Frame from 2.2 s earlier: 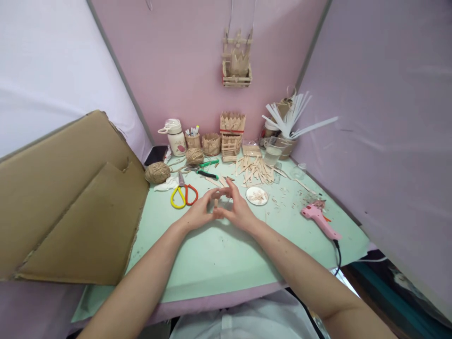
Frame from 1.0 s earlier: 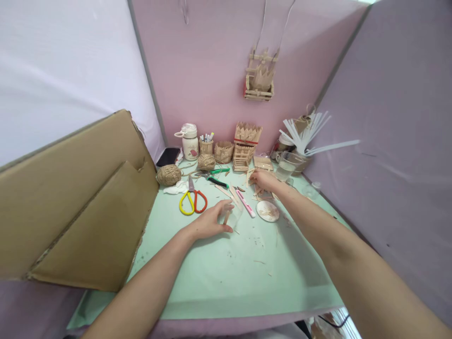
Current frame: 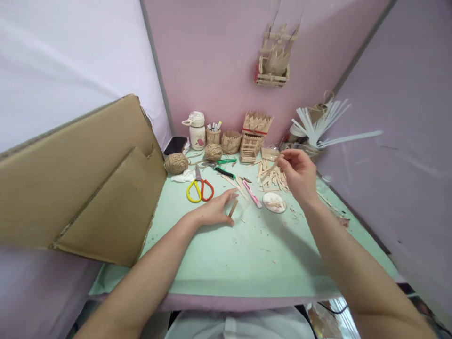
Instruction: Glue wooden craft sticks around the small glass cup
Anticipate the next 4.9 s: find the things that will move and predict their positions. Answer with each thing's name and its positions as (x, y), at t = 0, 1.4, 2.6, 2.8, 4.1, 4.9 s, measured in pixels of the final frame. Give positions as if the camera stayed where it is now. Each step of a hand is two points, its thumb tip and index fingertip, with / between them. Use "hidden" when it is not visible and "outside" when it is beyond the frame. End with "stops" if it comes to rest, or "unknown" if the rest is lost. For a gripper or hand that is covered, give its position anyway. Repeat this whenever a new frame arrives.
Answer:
wooden craft stick: (270, 169) (238, 213) (239, 213) (238, 210) (237, 204) (235, 208)
left hand: (234, 225)/(238, 189) (233, 223)/(238, 191) (235, 220)/(241, 199) (235, 220)/(240, 196) (234, 213)/(232, 202) (240, 202)/(241, 203)
right hand: (278, 160)/(279, 155) (247, 206)/(244, 206) (242, 212)/(250, 192) (240, 214)/(247, 191) (238, 207)/(252, 190) (236, 209)/(251, 191)

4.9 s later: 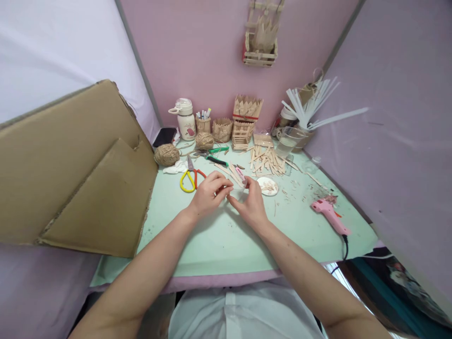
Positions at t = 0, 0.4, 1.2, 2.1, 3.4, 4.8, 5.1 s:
pink hot glue gun: (328, 213) (328, 213) (328, 205) (246, 221) (250, 224) (317, 203) (313, 210)
wooden craft stick: (227, 193) (227, 189) (223, 202) stops
left hand: (231, 187)/(233, 187) (227, 187)/(228, 189) (211, 196)/(210, 198) (210, 196)/(213, 192) (209, 195)/(212, 192) (212, 194)/(212, 191) (214, 193)/(214, 194)
right hand: (229, 194)/(242, 176) (267, 198)/(276, 183) (322, 212)/(313, 209) (247, 226)/(237, 214) (250, 227)/(242, 220) (312, 209)/(315, 210) (302, 206)/(310, 200)

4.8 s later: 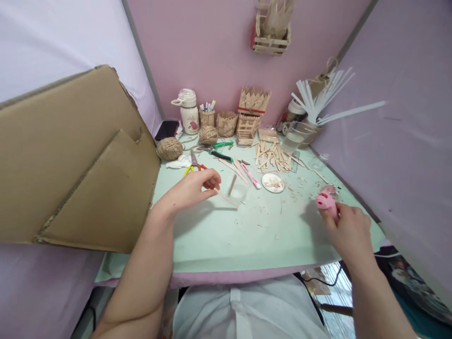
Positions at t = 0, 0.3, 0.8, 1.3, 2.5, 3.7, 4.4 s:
pink hot glue gun: (327, 202) (323, 208) (326, 214) stops
wooden craft stick: (227, 200) (227, 200) (235, 193) (246, 200) (237, 193) stops
left hand: (219, 191)/(219, 187) (221, 189)/(221, 190) (232, 192)/(235, 194) (230, 176)/(238, 176) (233, 180)/(237, 183) stops
right hand: (322, 207)/(323, 209) (311, 205)/(320, 198) (234, 195)/(233, 185) (256, 190)/(253, 189) (246, 185)/(241, 187) (244, 181)/(241, 182) (243, 180)/(242, 184)

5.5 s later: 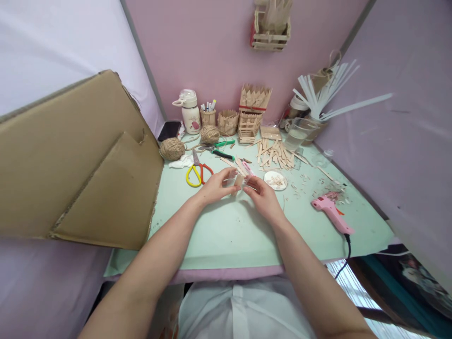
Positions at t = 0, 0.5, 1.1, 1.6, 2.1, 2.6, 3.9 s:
left hand: (240, 188)/(240, 170) (237, 193)/(238, 170) (236, 192)/(239, 171) (237, 192)/(239, 171) (235, 197)/(238, 169) (235, 193)/(237, 173) (232, 193)/(232, 171)
right hand: (243, 187)/(244, 178) (243, 187)/(243, 178) (239, 176)/(238, 177) (237, 177)/(238, 179) (252, 182)/(246, 173) (250, 189)/(241, 178) (289, 150)/(283, 150)

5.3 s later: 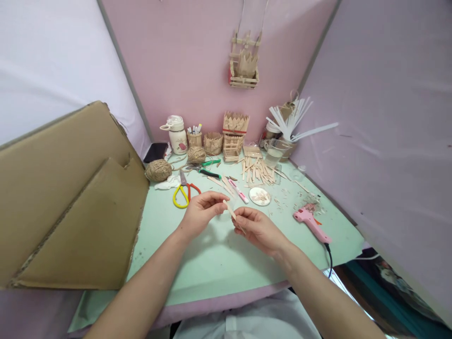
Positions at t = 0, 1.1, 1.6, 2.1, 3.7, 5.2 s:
pink hot glue gun: (311, 223) (311, 223) (311, 223) (311, 223) (301, 234) (248, 237)
wooden craft stick: (231, 212) (219, 156) (237, 158) hidden hidden hidden
wooden craft stick: hidden hidden hidden (256, 192) (224, 229) (211, 230)
left hand: (229, 205)/(228, 200) (218, 150)/(214, 152) (241, 163)/(239, 157) (250, 178)/(244, 178) (216, 231)/(221, 227) (204, 236)/(208, 227)

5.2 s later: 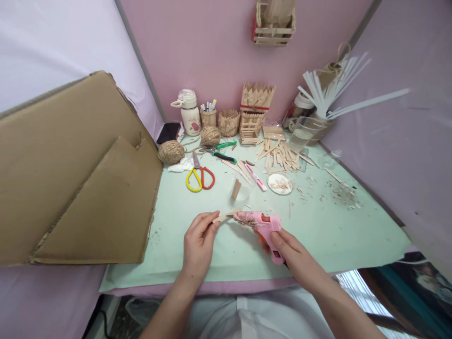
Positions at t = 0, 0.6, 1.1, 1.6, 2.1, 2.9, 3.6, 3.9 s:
pink hot glue gun: (265, 228) (270, 225) (272, 224) (276, 222) (339, 214) (349, 225) stops
wooden craft stick: (224, 217) (225, 218) (226, 216) (228, 216) (228, 216) (238, 216) (251, 198) (247, 199)
left hand: (217, 222)/(221, 213) (217, 221)/(220, 213) (218, 221)/(221, 213) (217, 221)/(221, 214) (218, 221)/(221, 214) (236, 219)/(246, 213) (238, 200)/(246, 169) (238, 200)/(244, 173)
right hand: (268, 229)/(265, 247) (272, 225)/(267, 242) (273, 223)/(267, 236) (278, 223)/(275, 237) (337, 217)/(342, 221) (243, 218)/(234, 213) (261, 187)/(259, 189) (257, 190)/(254, 193)

